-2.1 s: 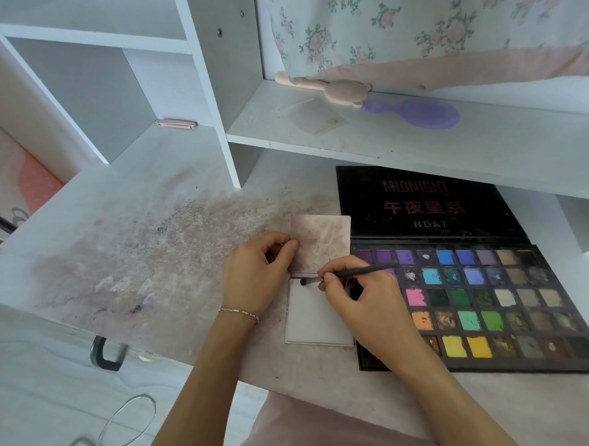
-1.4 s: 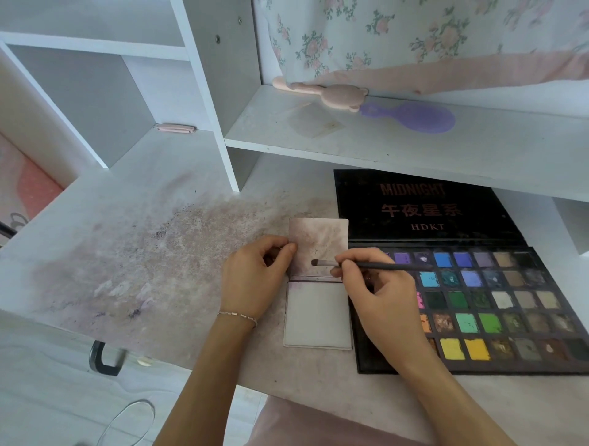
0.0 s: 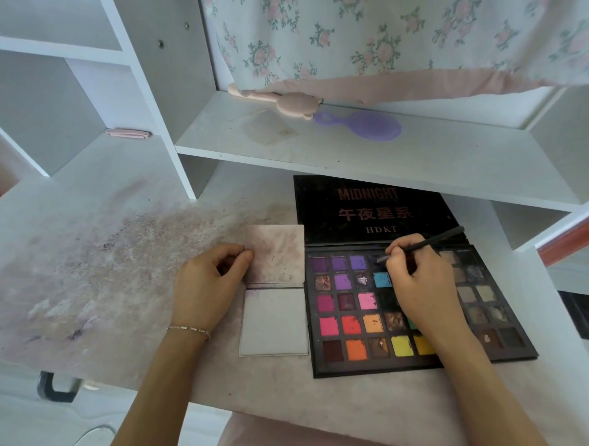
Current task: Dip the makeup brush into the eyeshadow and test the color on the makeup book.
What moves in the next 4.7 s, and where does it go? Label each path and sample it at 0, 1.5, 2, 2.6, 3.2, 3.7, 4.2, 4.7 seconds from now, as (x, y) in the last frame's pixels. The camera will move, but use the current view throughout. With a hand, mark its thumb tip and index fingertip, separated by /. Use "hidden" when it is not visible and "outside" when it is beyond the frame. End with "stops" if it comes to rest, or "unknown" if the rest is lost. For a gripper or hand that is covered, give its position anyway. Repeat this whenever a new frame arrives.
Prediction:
black makeup brush: (421, 245) (305, 280) (305, 280) (306, 280) (305, 281) (313, 273) (423, 266) (449, 248)
right hand: (390, 247)/(386, 256) (277, 286)/(269, 289) (278, 286)/(271, 286) (280, 285)/(272, 289) (278, 285)/(270, 288) (288, 273)/(279, 276) (383, 260)/(377, 257) (410, 249)/(409, 251)

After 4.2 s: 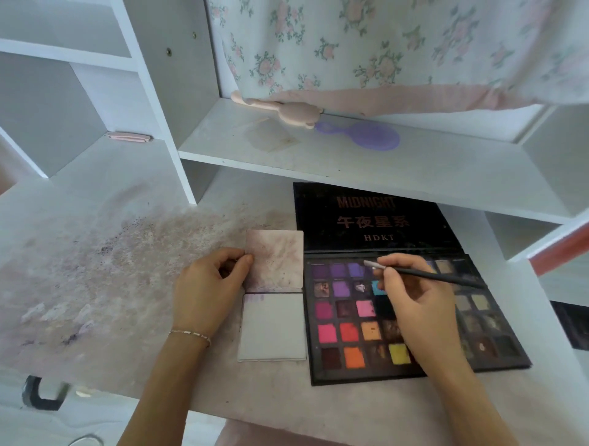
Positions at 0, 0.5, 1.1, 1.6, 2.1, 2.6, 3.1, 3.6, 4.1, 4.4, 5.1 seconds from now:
black makeup brush: (421, 274) (446, 257) (442, 259) (447, 260) (341, 286) (313, 290) (311, 290) stops
right hand: (382, 267)/(376, 264) (408, 258)/(407, 259) (406, 260)/(406, 261) (409, 258)/(407, 258) (308, 285)/(305, 289) (281, 292)/(277, 293) stops

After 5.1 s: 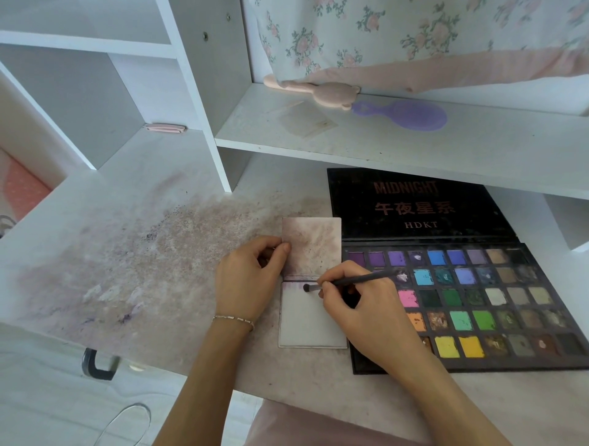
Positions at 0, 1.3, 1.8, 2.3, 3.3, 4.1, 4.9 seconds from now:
black makeup brush: (349, 280) (532, 260) (523, 260) (521, 259) (368, 271) (359, 272) (360, 273)
right hand: (320, 283)/(317, 283) (483, 250)/(485, 250) (473, 255)/(473, 251) (475, 255)/(471, 250) (335, 273)/(333, 276) (330, 275)/(326, 275) (329, 274)/(327, 274)

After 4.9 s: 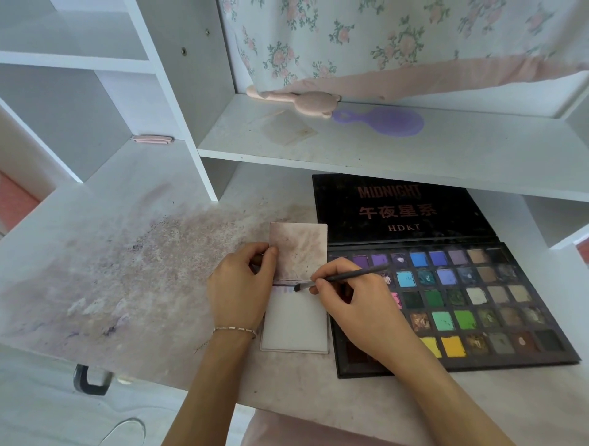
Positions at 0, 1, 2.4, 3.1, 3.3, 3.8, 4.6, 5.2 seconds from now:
black makeup brush: (342, 277) (386, 260) (521, 257) (516, 263) (470, 269) (357, 276) (348, 280) (347, 281)
right hand: (313, 280)/(309, 279) (354, 258)/(345, 260) (484, 251)/(479, 254) (471, 253)/(467, 254) (423, 264)/(416, 268) (324, 276)/(323, 279) (318, 281)/(315, 282) (318, 282)/(315, 283)

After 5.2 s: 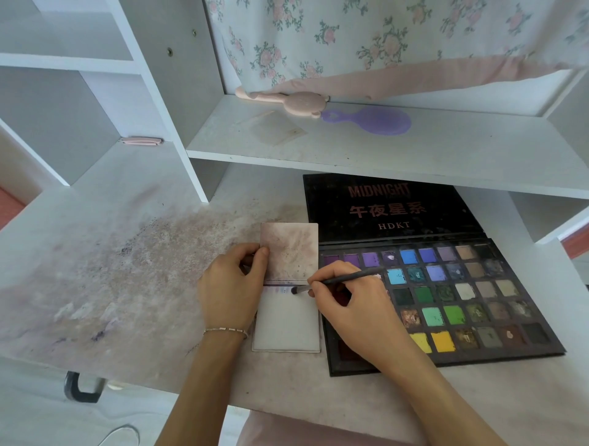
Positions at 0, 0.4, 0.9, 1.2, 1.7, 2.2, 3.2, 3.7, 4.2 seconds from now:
black makeup brush: (338, 280) (338, 281) (338, 280) (368, 267) (497, 274) (530, 240) (515, 238) (505, 236) (351, 272)
right hand: (309, 282)/(306, 282) (308, 283)/(305, 282) (309, 283)/(306, 283) (333, 263)/(327, 261) (449, 261)/(446, 254) (495, 239)/(486, 241) (486, 239)/(479, 240) (456, 238)/(452, 246) (316, 275)/(317, 278)

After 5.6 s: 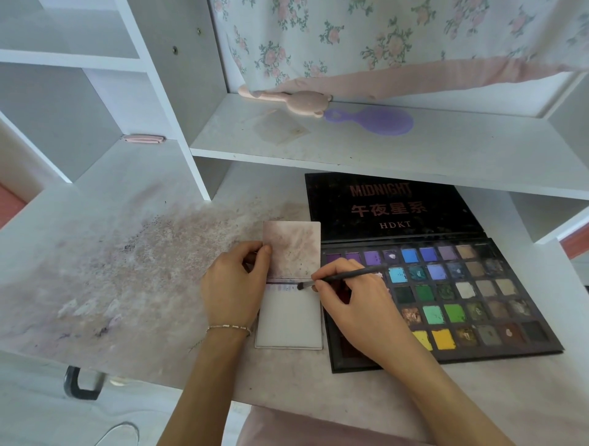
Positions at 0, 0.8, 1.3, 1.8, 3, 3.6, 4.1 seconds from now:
black makeup brush: (343, 276) (343, 277) (343, 279) (373, 268) (545, 256) (548, 256) (471, 259)
right hand: (312, 280)/(309, 277) (312, 281)/(309, 279) (312, 284)/(307, 281) (336, 263)/(329, 260) (512, 248)/(503, 245) (513, 247)/(504, 244) (420, 255)/(419, 253)

